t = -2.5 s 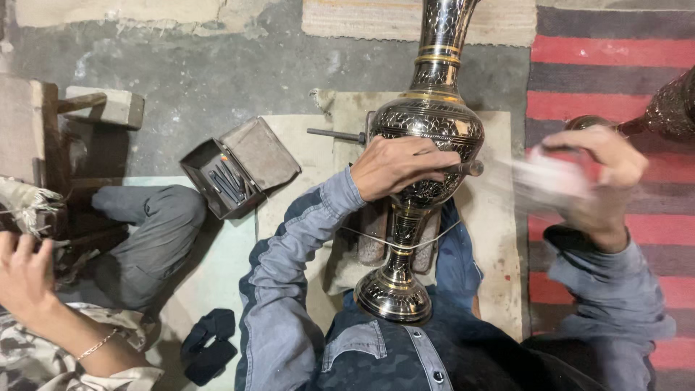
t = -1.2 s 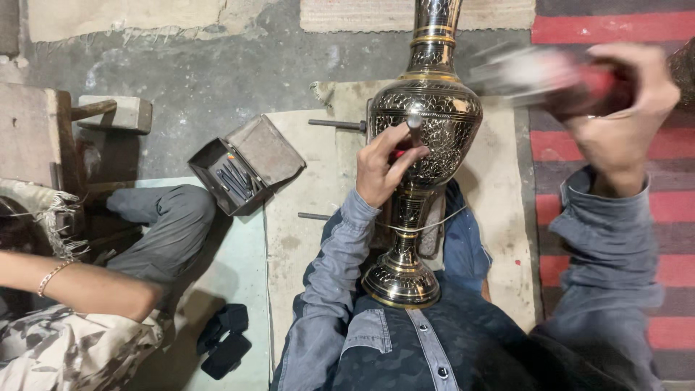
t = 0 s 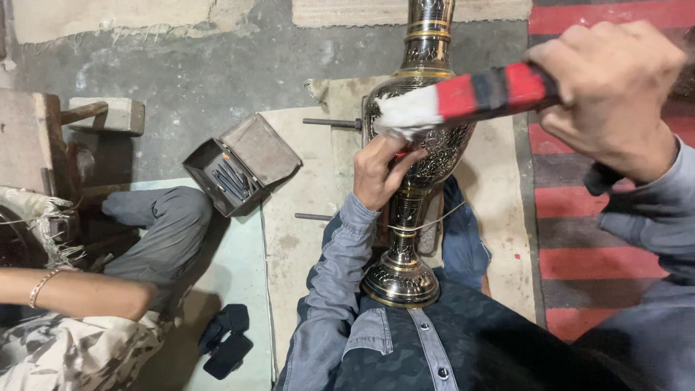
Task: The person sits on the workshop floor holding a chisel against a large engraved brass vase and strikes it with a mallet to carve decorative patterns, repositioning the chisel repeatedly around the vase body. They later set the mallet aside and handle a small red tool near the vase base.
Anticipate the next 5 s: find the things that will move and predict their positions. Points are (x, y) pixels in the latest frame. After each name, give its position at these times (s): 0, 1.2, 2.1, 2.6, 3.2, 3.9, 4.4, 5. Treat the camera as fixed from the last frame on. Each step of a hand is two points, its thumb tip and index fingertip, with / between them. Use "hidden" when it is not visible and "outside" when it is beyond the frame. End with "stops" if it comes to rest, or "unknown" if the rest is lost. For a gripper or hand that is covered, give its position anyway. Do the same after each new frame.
red-taped wooden mallet: (489, 92) (487, 104) (499, 85) (624, 97) (525, 122) (610, 112) (513, 123) (545, 116)
metal chisel with red grip: (397, 147) (402, 148) (406, 138) (433, 141) (426, 152) (441, 148) (437, 144) (431, 140)
left hand: (422, 152)/(411, 139) (419, 153)/(414, 138) (425, 147)/(414, 130) (431, 162)/(430, 133) (430, 164)/(433, 142) (431, 160)/(437, 137) (427, 162)/(429, 139) (429, 154)/(429, 130)
right hand: (538, 83)/(539, 73) (541, 102)/(533, 77) (553, 84)/(555, 70) (531, 105)/(546, 96) (523, 123)/(540, 107) (520, 127)/(529, 99) (533, 114)/(533, 95) (549, 115)/(552, 100)

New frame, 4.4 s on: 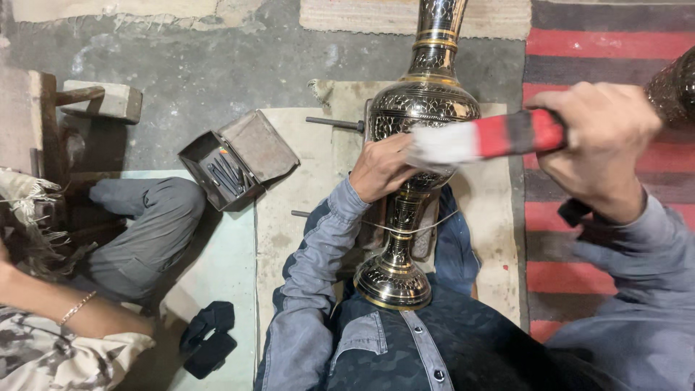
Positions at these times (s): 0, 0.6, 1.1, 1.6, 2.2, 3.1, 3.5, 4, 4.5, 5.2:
red-taped wooden mallet: (510, 135) (540, 130) (528, 139) (590, 176) (573, 183) (564, 172) (538, 164) (536, 161) (624, 181) (529, 180)
metal chisel with red grip: (435, 151) (430, 147) (437, 153) (442, 169) (445, 169) (448, 168) (441, 164) (452, 164) (451, 173) (446, 177)
left hand: (424, 168)/(427, 145) (427, 161)/(428, 136) (432, 169)/(440, 141) (426, 176)/(439, 157) (426, 174)/(440, 157) (430, 174)/(445, 156) (431, 173)/(448, 156) (433, 172)/(455, 156) (430, 173)/(451, 160) (428, 176)/(454, 169)
right hand: (529, 128)/(531, 109) (544, 130)/(548, 115) (544, 132)/(556, 132) (524, 154)/(541, 145) (519, 161)/(531, 144) (558, 154)/(570, 147) (570, 155)/(576, 152) (553, 153)/(564, 150) (534, 159)/(548, 153) (539, 163)/(560, 164)

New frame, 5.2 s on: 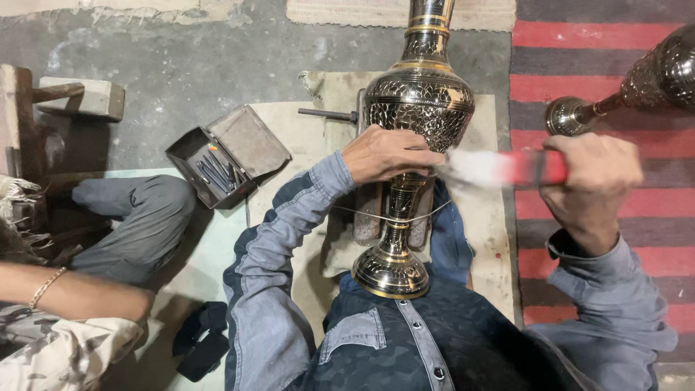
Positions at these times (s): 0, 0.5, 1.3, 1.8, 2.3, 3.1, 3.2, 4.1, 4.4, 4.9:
red-taped wooden mallet: (521, 167) (554, 185) (622, 194) (482, 151) (479, 216) (473, 208) (472, 209) hidden hidden hidden
metal chisel with red grip: (439, 167) (444, 171) (448, 165) (390, 118) (282, 233) (293, 228) (307, 225) (336, 244) (331, 239) (311, 278)
large engraved brass vase: (417, 116) (417, 116) (417, 116) (417, 116) (417, 116) (417, 116) (417, 116) (419, 120) (417, 124) (413, 168)
wooden stand with metal rods: (369, 191) (369, 191) (369, 191) (369, 191) (369, 191) (369, 191) (369, 191) (369, 191) (368, 189) (361, 213)
left hand: (421, 168)/(446, 159) (420, 166)/(446, 158) (420, 159)/(449, 152) (398, 135)/(405, 119) (284, 223)/(290, 224) (295, 224)/(300, 216) (310, 222)/(315, 217) (325, 241)/(341, 239) (320, 238)/(337, 239) (296, 274)/(315, 272)
right hand: (530, 150)/(550, 151) (527, 152)/(549, 147) (544, 160)/(559, 156) (497, 157)/(505, 157) (432, 268)/(427, 243) (455, 209)/(475, 193) (455, 193)/(468, 184) (475, 31)/(423, 40) (452, 26)/(407, 40) (437, 87)/(401, 97)

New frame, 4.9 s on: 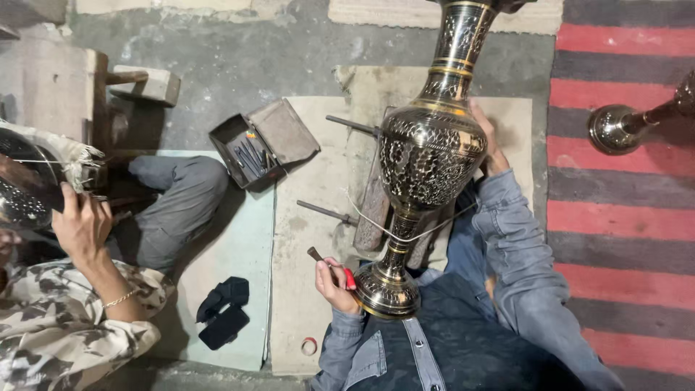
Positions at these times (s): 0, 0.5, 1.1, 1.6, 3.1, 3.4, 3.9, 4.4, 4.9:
red-taped wooden mallet: hidden hidden (515, 202) (629, 57) (466, 81) (464, 91) (484, 88) (503, 87) (619, 84)
metal chisel with red grip: (328, 266) (330, 225) (399, 122) (394, 141) (395, 152) (395, 158) (396, 160) (404, 162) (411, 158)
large engraved brass vase: (432, 155) (436, 139) stops
wooden stand with metal rods: (377, 195) (422, 226) stops
left hand: (314, 261)/(333, 261) (334, 228)/(340, 221) (418, 144)/(406, 118) (417, 150)/(401, 131) (413, 153)/(404, 144) (414, 153)/(414, 146) (418, 154)/(408, 149) (415, 159)/(411, 144) (426, 165)/(421, 144)
right hand: (468, 83)/(431, 94) (477, 127)/(484, 125) (508, 190)/(515, 180) (517, 101)/(534, 66) (520, 65)/(514, 45) (534, 77)/(533, 59) (538, 84)/(536, 62) (557, 107)/(552, 68) (533, 120)/(542, 103)

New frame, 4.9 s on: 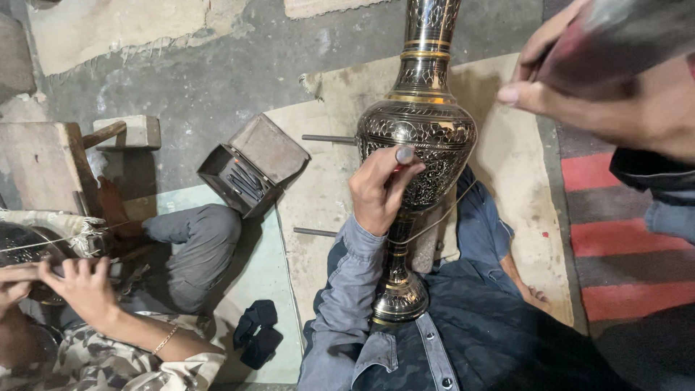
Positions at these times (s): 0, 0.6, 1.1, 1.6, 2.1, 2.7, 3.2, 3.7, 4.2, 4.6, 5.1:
red-taped wooden mallet: (619, 43) (530, 99) (486, 95) (535, 75) (490, 96) (591, 70) (519, 97) (531, 147) (643, 78) (633, 91) (506, 113)
metal chisel with red grip: (401, 162) (417, 159) (400, 166) (408, 151) (402, 166) (422, 144) (420, 159) (424, 173) (433, 148) (438, 148) (424, 168)
left hand: (418, 165)/(407, 147) (427, 171)/(423, 146) (417, 155)/(403, 148) (420, 161)/(410, 138) (420, 159)/(415, 138) (426, 159)/(420, 135) (427, 172)/(422, 145) (428, 176)/(440, 156) (432, 168)/(429, 138) (431, 167)/(428, 141) (425, 166)/(430, 143)
right hand: (525, 100)/(532, 78) (576, 105)/(578, 76) (525, 100)/(535, 68) (533, 88)/(533, 57) (513, 115)/(512, 72) (520, 94)/(522, 63) (566, 103)/(568, 69) (540, 142)/(554, 108) (558, 93)/(573, 65) (549, 96)/(552, 76) (520, 101)/(550, 78)

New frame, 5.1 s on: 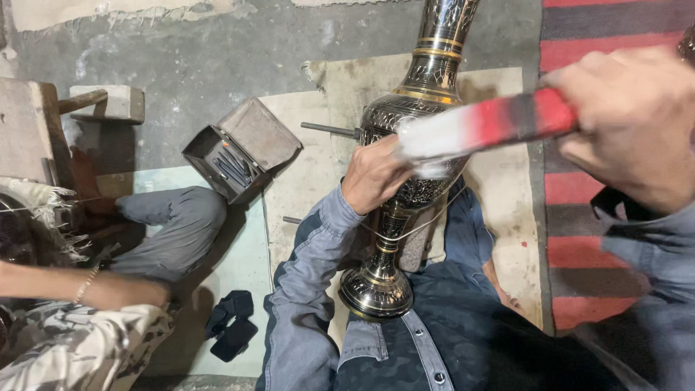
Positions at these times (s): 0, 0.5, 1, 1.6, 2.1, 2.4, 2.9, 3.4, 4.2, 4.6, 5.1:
red-taped wooden mallet: (505, 122) (522, 123) (534, 133) (544, 126) (647, 160) (647, 186) (635, 172) (626, 153) (596, 144) (570, 162) (568, 136)
metal chisel with red grip: (419, 168) (423, 166) (429, 161) (382, 132) (466, 154) (478, 157) (484, 156) (482, 154) (483, 153) (483, 146) (380, 130)
left hand: (420, 167)/(428, 144) (425, 169)/(434, 146) (421, 170)/(427, 145) (402, 143)/(378, 118) (440, 162)/(461, 138) (445, 164)/(473, 141) (451, 168)/(476, 140) (450, 166)/(478, 139) (453, 162)/(483, 134) (452, 158)/(482, 139) (409, 137)/(392, 123)
right hand: (520, 112)/(550, 92) (522, 128)/(533, 93) (577, 144)/(584, 123) (517, 144)/(526, 133) (578, 134)/(603, 116) (577, 147)/(606, 138) (591, 146)/(611, 133) (605, 138)/(622, 131) (590, 135)/(612, 120) (557, 135)/(572, 134) (526, 146)/(541, 141)

